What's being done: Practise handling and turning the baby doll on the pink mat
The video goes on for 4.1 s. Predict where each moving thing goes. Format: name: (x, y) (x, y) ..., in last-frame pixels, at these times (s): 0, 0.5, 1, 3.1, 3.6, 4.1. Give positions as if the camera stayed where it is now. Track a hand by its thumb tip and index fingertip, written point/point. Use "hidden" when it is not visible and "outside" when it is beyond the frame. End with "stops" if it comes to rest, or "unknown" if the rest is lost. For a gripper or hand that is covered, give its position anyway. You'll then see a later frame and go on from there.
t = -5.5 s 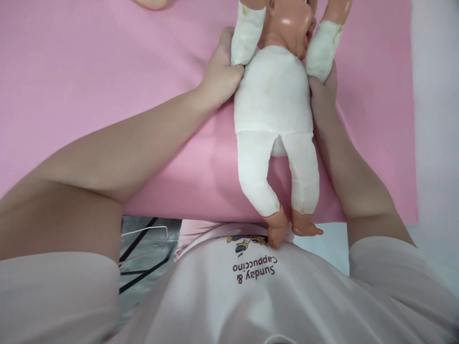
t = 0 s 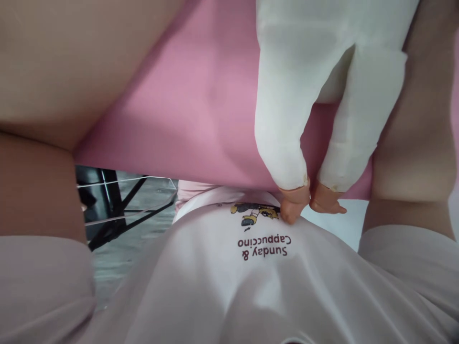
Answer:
baby doll with white cloth body: hidden hidden outside (318, 11) (317, 9) (320, 1)

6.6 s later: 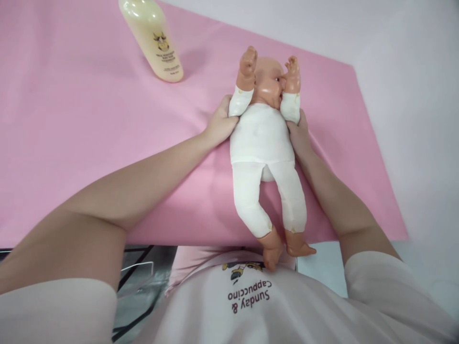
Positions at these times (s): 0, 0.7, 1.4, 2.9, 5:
left hand: (247, 117)/(240, 102) (247, 115)/(241, 101) (246, 116)/(241, 100) (242, 118)/(241, 100) (236, 116)/(241, 102)

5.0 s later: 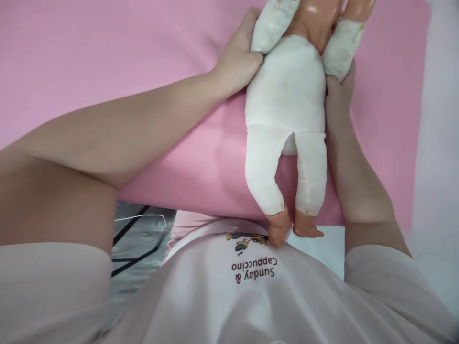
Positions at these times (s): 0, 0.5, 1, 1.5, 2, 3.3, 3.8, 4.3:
left hand: (257, 58)/(268, 34) (256, 58)/(268, 32) (251, 60)/(269, 29) (248, 62)/(270, 6) (250, 56)/(272, 17) (246, 61)/(261, 47) unknown

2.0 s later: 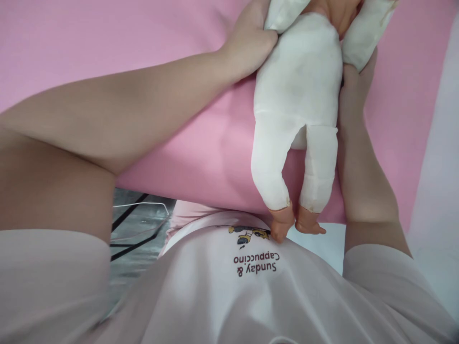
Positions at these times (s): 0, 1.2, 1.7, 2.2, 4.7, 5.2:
left hand: (260, 38)/outside (256, 44)/(274, 28) unknown

